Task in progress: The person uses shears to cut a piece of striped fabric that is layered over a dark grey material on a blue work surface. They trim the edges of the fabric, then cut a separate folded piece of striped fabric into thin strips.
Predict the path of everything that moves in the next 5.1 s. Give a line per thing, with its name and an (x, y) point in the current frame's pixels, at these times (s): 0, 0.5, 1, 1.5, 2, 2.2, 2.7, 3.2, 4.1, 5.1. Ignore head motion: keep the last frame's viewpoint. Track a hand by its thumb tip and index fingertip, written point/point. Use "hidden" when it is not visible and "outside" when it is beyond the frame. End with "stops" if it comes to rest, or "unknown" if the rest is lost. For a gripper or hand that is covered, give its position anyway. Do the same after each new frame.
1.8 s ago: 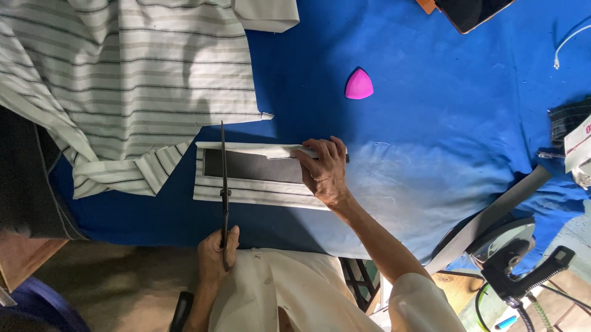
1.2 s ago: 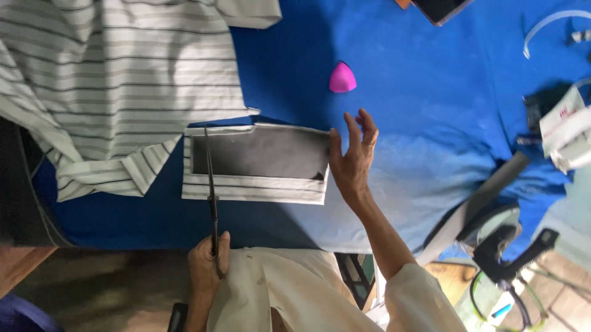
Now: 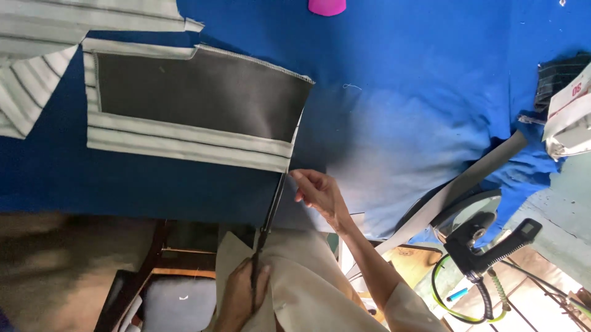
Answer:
large metal shears: (263, 232) (273, 217) (274, 216) (273, 215) (274, 215) (273, 214) (275, 209) (274, 203) (271, 194) (272, 193)
left hand: (266, 267)/(265, 269) (278, 249)/(276, 251) (278, 250)/(276, 256) (275, 247)/(274, 250) (276, 245)/(274, 257) (275, 245)/(271, 262) (276, 239)/(272, 255) (275, 233)/(271, 250) (271, 225)/(266, 242) (272, 222)/(264, 240)
right hand: (296, 172)/(288, 179) (295, 162)/(287, 162) stops

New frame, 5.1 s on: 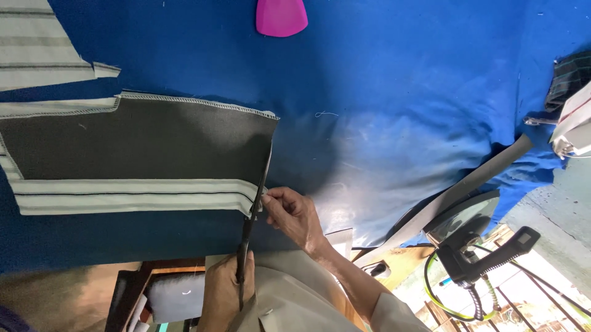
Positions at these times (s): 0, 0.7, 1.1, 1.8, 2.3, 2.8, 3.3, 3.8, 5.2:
large metal shears: (250, 221) (246, 228) (252, 214) (79, 214) outside (154, 242) (240, 252) (247, 263) (252, 261)
thin striped fabric offcut: hidden (316, 166) (333, 145) (325, 215) hidden hidden hidden hidden hidden
large striped cloth: (37, 48) (37, 48) (37, 48) (37, 48) outside outside stops
left hand: (252, 256)/(245, 275) (251, 271)/(250, 276) (256, 256)/(253, 263) (106, 241)/(82, 267) outside (121, 306)/(113, 306) (242, 299)/(240, 298) (253, 304)/(251, 305) (260, 294)/(257, 301)
right hand: (266, 198)/(262, 202) (356, 174)/(358, 185) (382, 152)/(385, 161) (327, 257)/(322, 271) (213, 295)/(213, 281) (254, 276)/(254, 267) (340, 198)/(354, 186) (338, 198)/(349, 186) (340, 194)/(350, 184)

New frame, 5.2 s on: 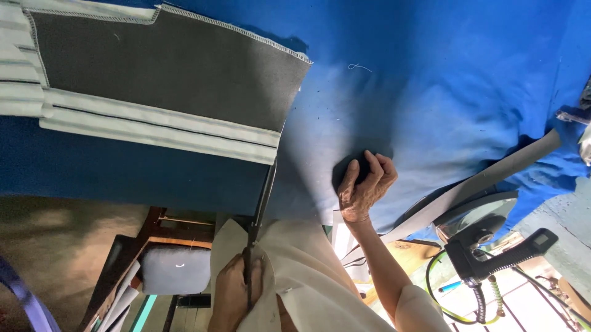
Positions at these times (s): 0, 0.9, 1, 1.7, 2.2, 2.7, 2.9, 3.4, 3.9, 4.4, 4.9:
large metal shears: (255, 228) (264, 224) (284, 227) outside outside outside outside outside outside outside outside
striped fabric piece with dark grey layer: (168, 79) (168, 79) (168, 79) (168, 79) (168, 79) (179, 96) (197, 98) (211, 147) (257, 155) (260, 168) (260, 165)
left hand: (259, 260)/(255, 268) (261, 254)/(256, 255) (262, 260)/(256, 251) outside outside (81, 43)/outside (96, 47)/(76, 12) (169, 200)/(160, 206) (63, 191)/(65, 188) outside outside
right hand: (357, 162)/(368, 153) (357, 162)/(367, 153) (358, 163)/(368, 154) (213, 199)/(206, 185) (124, 164)/(139, 147) (114, 135)/(119, 129) (99, 133)/(100, 132) (245, 230)/(249, 217) (292, 208)/(300, 207) (195, 207)/(194, 204) (165, 152)/(179, 146)

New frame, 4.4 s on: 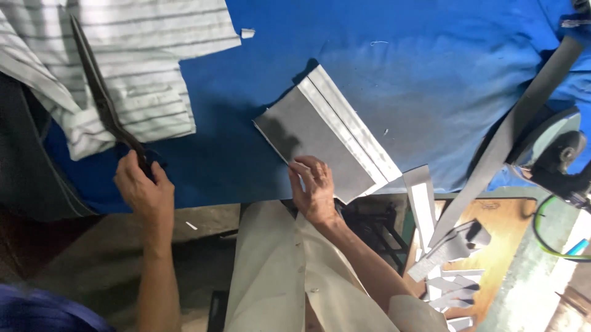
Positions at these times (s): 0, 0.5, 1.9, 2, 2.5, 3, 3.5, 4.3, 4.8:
large metal shears: (105, 106) (112, 130) (229, 186) (227, 181) (203, 171) (186, 194) (202, 181) stops
left hand: (150, 163)/(131, 151) (117, 168)/(114, 189) (196, 201)/(181, 213) (196, 196)/(179, 208) (179, 192)/(170, 200) (162, 210)/(150, 213) (184, 191)/(174, 195) (178, 189)/(171, 194) (181, 185)/(167, 195)
right hand: (290, 171)/(289, 164) (262, 137)/(271, 127) (275, 131)/(277, 129) (275, 130)/(277, 129) (253, 117)/(271, 115) (249, 137)/(259, 134) (265, 129)/(263, 122) stops

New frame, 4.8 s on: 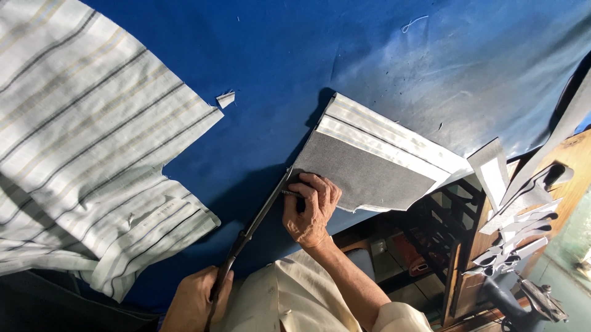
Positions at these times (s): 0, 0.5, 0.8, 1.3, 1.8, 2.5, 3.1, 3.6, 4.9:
large metal shears: (244, 238) (249, 238) (249, 235) (271, 212) (276, 215) (263, 223) (278, 213) (278, 211) (191, 195)
striped fabric piece with dark grey layer: (374, 158) (371, 158) (369, 159) (379, 155) (379, 153) (379, 152) (381, 151) (382, 149) (368, 174)
left hand: (233, 276)/(226, 292) (241, 273)/(228, 294) (241, 271)/(236, 281) (264, 245)/(261, 257) (271, 247)/(268, 259) (262, 260)/(257, 264) (276, 236)/(275, 249) (276, 241)/(273, 246) (216, 229)/(209, 251)
right hand: (296, 188)/(292, 189) (295, 189)/(293, 188) (297, 193)/(297, 193) (298, 196)/(298, 195) (301, 197)/(299, 196) (309, 160)/(320, 157) (319, 166)/(320, 160) (318, 165)/(320, 160) (345, 142)/(373, 93)

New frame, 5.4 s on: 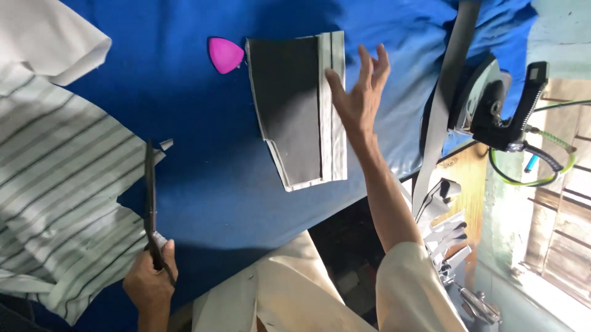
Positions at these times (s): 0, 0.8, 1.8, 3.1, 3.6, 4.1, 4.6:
large metal shears: (151, 219) (163, 182) (172, 148) (212, 208) (224, 212) (196, 241) (193, 208)
striped fabric piece with dark grey layer: (297, 109) (303, 104) (298, 102) (301, 100) (303, 104) (297, 104) (335, 112)
left hand: (171, 244)/(163, 258) (141, 212)/(118, 217) (124, 154)/(105, 158) (202, 243)/(191, 254) (220, 247)/(209, 267) (207, 271)/(201, 292) (202, 243)/(193, 260)
right hand: (328, 77)/(351, 58) (279, 146)/(283, 135) (310, 134)/(317, 139) (310, 131)/(317, 135) (311, 133)/(318, 137) (317, 134)/(343, 126) (372, 136)/(385, 132)

